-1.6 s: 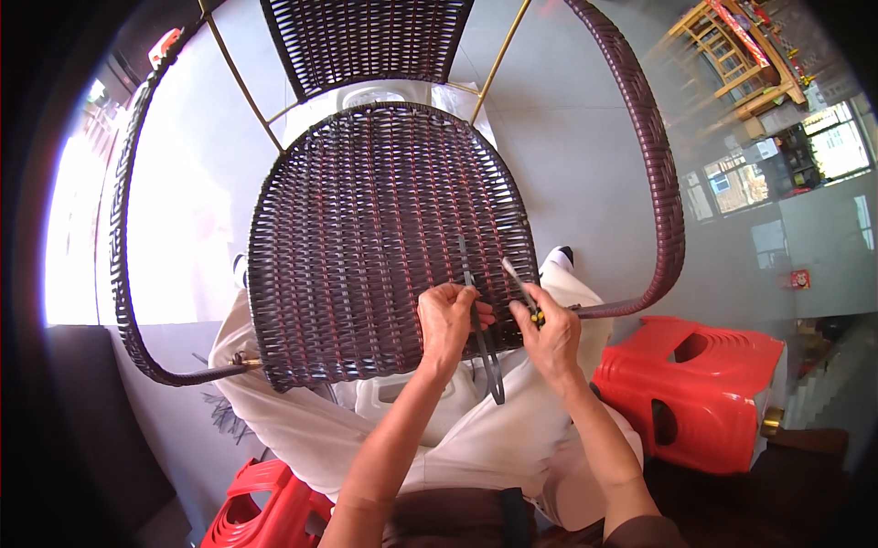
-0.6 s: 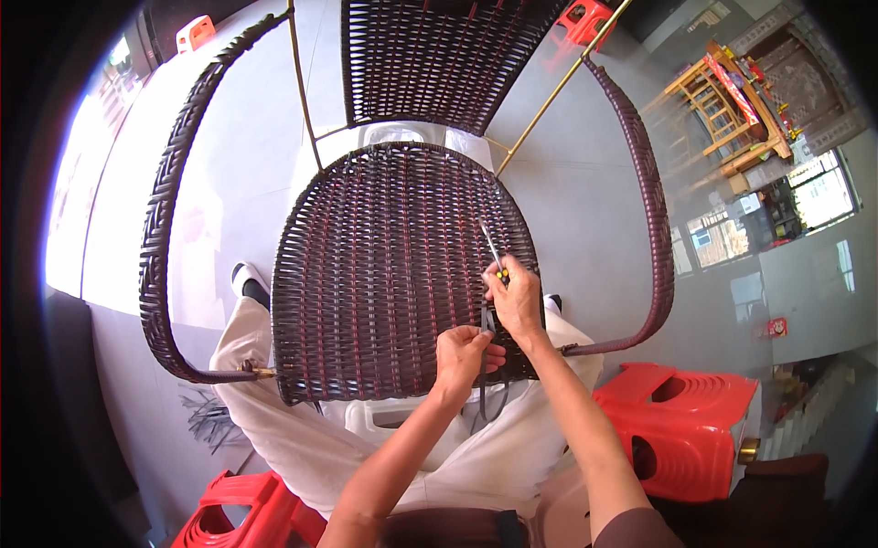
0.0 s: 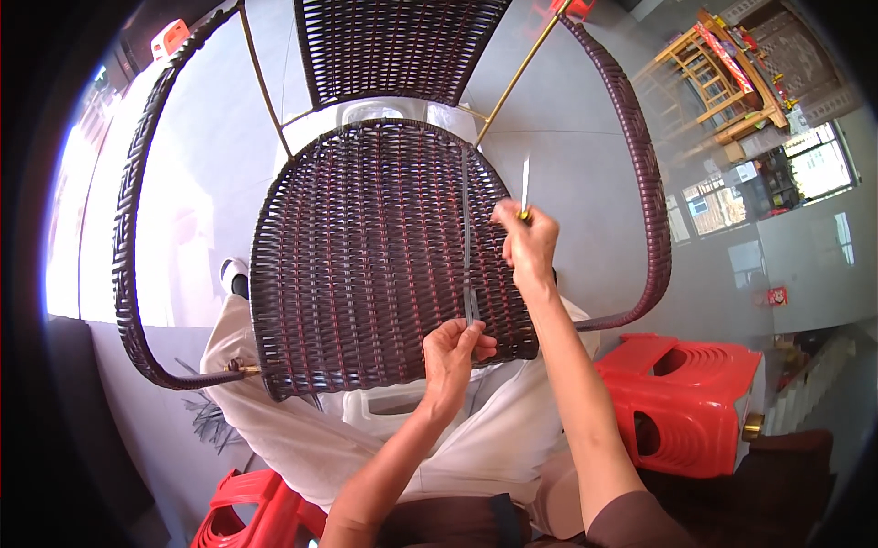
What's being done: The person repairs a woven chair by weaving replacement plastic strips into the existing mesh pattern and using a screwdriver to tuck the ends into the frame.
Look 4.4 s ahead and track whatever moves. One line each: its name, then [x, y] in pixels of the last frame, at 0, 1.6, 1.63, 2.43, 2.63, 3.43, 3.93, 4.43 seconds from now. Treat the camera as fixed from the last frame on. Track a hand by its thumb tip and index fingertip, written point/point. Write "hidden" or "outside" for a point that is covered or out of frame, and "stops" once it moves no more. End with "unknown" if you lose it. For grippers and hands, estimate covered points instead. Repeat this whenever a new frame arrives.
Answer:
screwdriver with black and yellow handle: [524, 205] [516, 91] [519, 89] hidden hidden [542, 384] [487, 419] [533, 329]
dark plastic weaving strip: [468, 260] [480, 189] [480, 188] [476, 175] [479, 166] [495, 388] [465, 390] [472, 385]
left hand: [477, 322]/[484, 325] [468, 295]/[466, 289] [468, 294]/[465, 290] [465, 252]/[458, 245] [466, 243]/[456, 245] [431, 285]/[442, 271] [467, 326]/[477, 331] [449, 372]/[462, 383]
right hand: [499, 205]/[499, 210] [491, 91]/[496, 102] [489, 90]/[496, 100] [495, 56]/[501, 73] [501, 52]/[507, 69] [506, 391]/[508, 397] [462, 427]/[463, 431] [506, 330]/[506, 326]

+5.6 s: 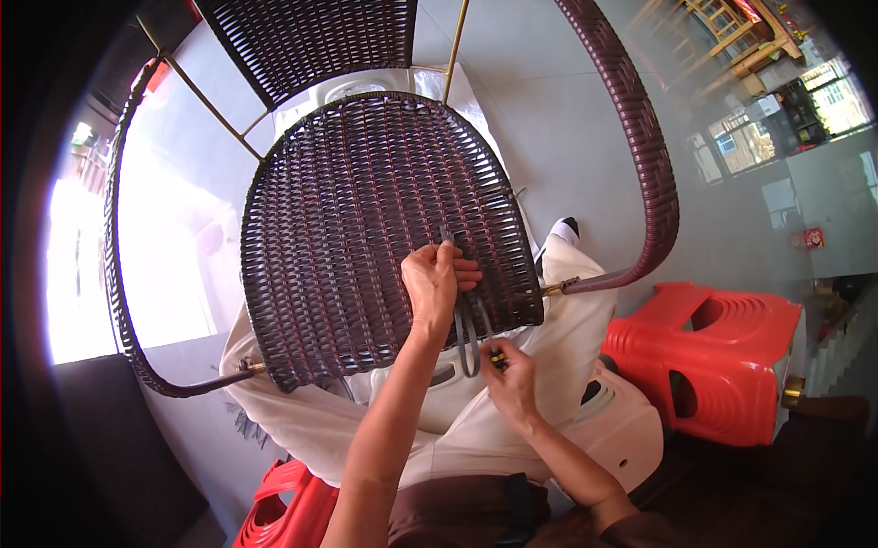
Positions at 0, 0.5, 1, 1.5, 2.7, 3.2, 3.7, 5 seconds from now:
screwdriver with black and yellow handle: [495, 349] [482, 250] [480, 246] [477, 247] [477, 247] [475, 248] [477, 247] [475, 239]
dark plastic weaving strip: [462, 342] [465, 337] [465, 335] [461, 337] [464, 326] [474, 330] [484, 334] [476, 337]
right hand: [477, 352]/[481, 346] [493, 272]/[488, 244] [496, 266]/[486, 241] [493, 274]/[483, 245] [495, 275]/[484, 245] [492, 274]/[483, 245] [494, 274]/[484, 246] [489, 256]/[482, 239]

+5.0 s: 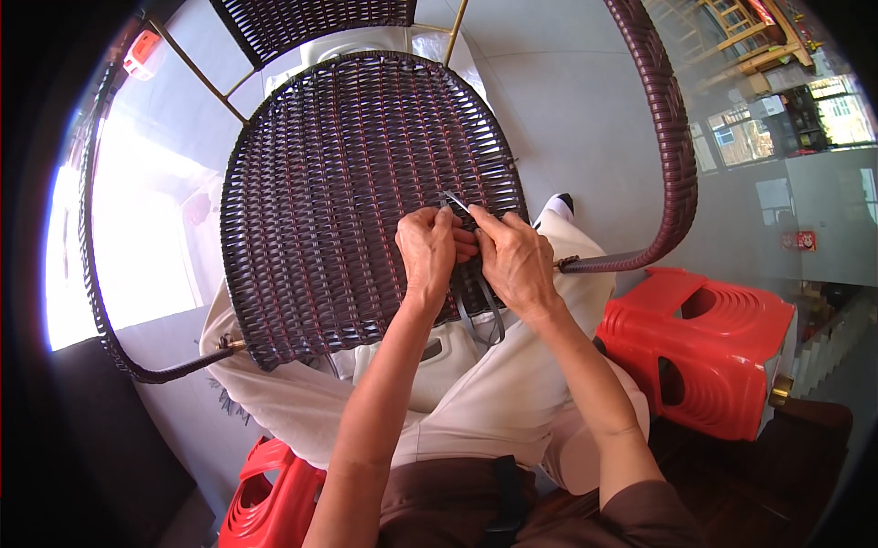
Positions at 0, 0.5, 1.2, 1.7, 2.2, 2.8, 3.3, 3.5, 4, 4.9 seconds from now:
dark plastic weaving strip: [466, 315] [468, 318] [473, 293] [477, 293] [481, 290] [474, 291] [469, 282] [468, 283] [462, 287] [475, 296]
left hand: [446, 207]/[460, 224] [445, 206]/[460, 225] [446, 194]/[459, 216] [449, 211]/[462, 223] [451, 210]/[463, 224] [444, 206]/[450, 226] [424, 218]/[436, 186] [425, 224]/[435, 185] [426, 223]/[431, 185] [456, 224]/[467, 235]

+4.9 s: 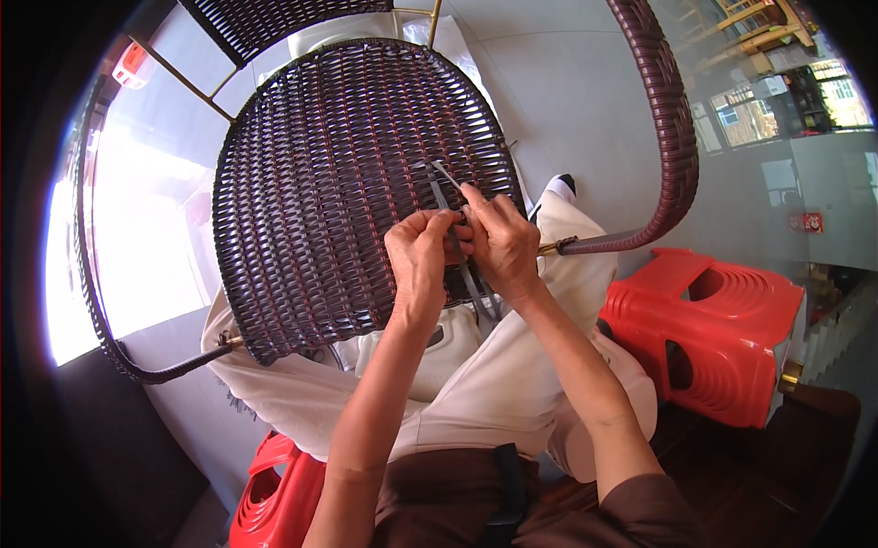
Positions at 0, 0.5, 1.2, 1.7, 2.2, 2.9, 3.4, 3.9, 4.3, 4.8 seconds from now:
screwdriver with black and yellow handle: [460, 188] [459, 188] [463, 173] [461, 176] [456, 179] [454, 178] [454, 180] [455, 178] [458, 178] [444, 147]
left hand: [447, 208]/[459, 218] [443, 202]/[456, 210] [441, 196]/[452, 207] [441, 196]/[454, 205] [425, 192]/[428, 198] [422, 197]/[422, 158] [423, 207]/[420, 160] [448, 211]/[456, 228] [445, 208]/[452, 217] [451, 215]/[458, 227]
right hand: [472, 212]/[468, 187] [475, 210]/[468, 187] [478, 193]/[475, 174] [474, 188]/[474, 180] [470, 202]/[466, 176] [469, 201]/[464, 176] [467, 204]/[463, 179] [470, 201]/[465, 179] [468, 202]/[465, 178] [445, 155]/[440, 143]

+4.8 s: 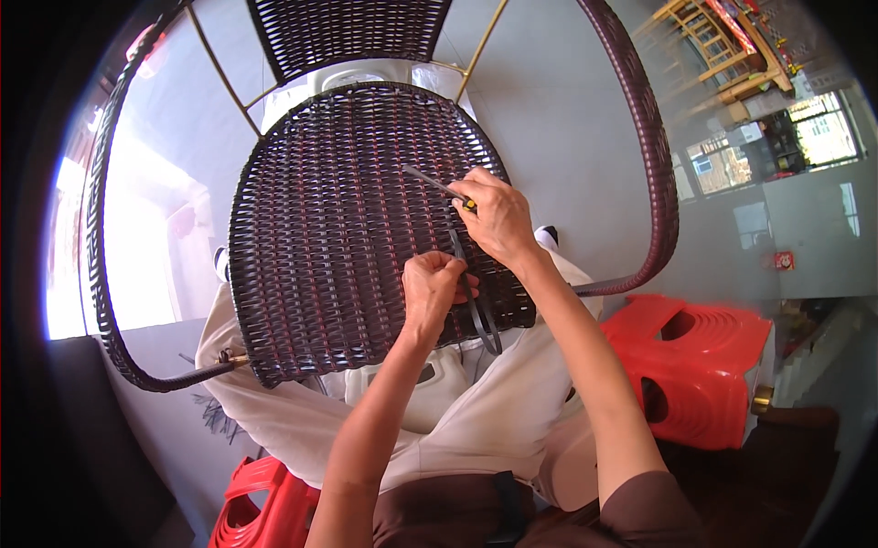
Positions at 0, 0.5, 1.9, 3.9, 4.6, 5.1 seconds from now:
screwdriver with black and yellow handle: [461, 197] [451, 200] [449, 173] [473, 109] [450, 157] [457, 140]
dark plastic weaving strip: [473, 308] [480, 301] [451, 220] [445, 171] [442, 193] [445, 181]
left hand: [460, 259]/[466, 270] [467, 260]/[470, 269] [466, 265]/[475, 271] [459, 242]/[455, 240] [450, 243]/[447, 243] [449, 244]/[446, 240]
right hand: [461, 205]/[457, 193] [452, 204]/[456, 196] [432, 188]/[445, 183] [443, 122]/[452, 122] [433, 173]/[443, 178] [435, 151]/[443, 155]

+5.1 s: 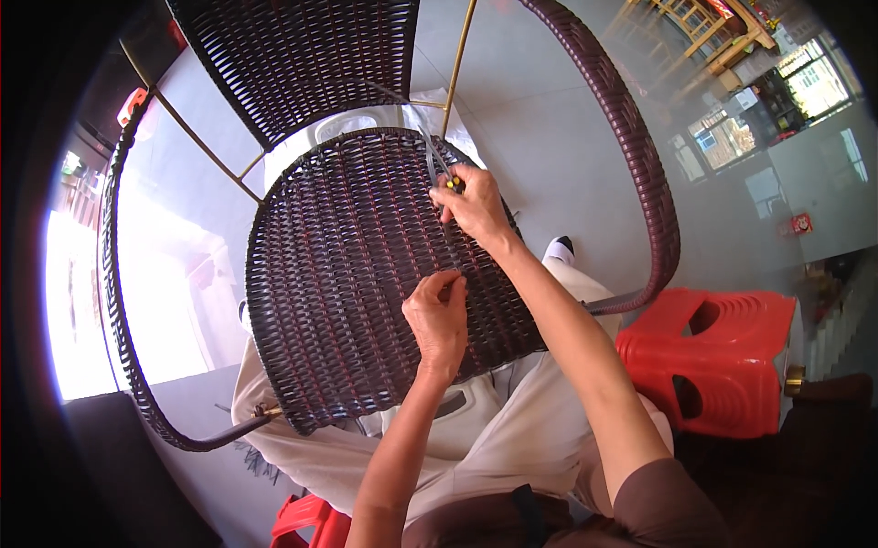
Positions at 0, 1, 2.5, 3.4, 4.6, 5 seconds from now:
screwdriver with black and yellow handle: [450, 175] [427, 161] [490, 359] [498, 259] [465, 252] [468, 253]
dark plastic weaving strip: [444, 219] [417, 186] [452, 350] [474, 331] stops
left hand: [458, 280]/[455, 276] [436, 222]/[431, 229] [406, 266]/[416, 265] [446, 246]/[455, 257] stops
right hand: [430, 190]/[439, 193] [410, 181]/[418, 180] [462, 365]/[465, 366] [504, 281]/[500, 256] [481, 276]/[474, 247] [484, 280]/[476, 250]

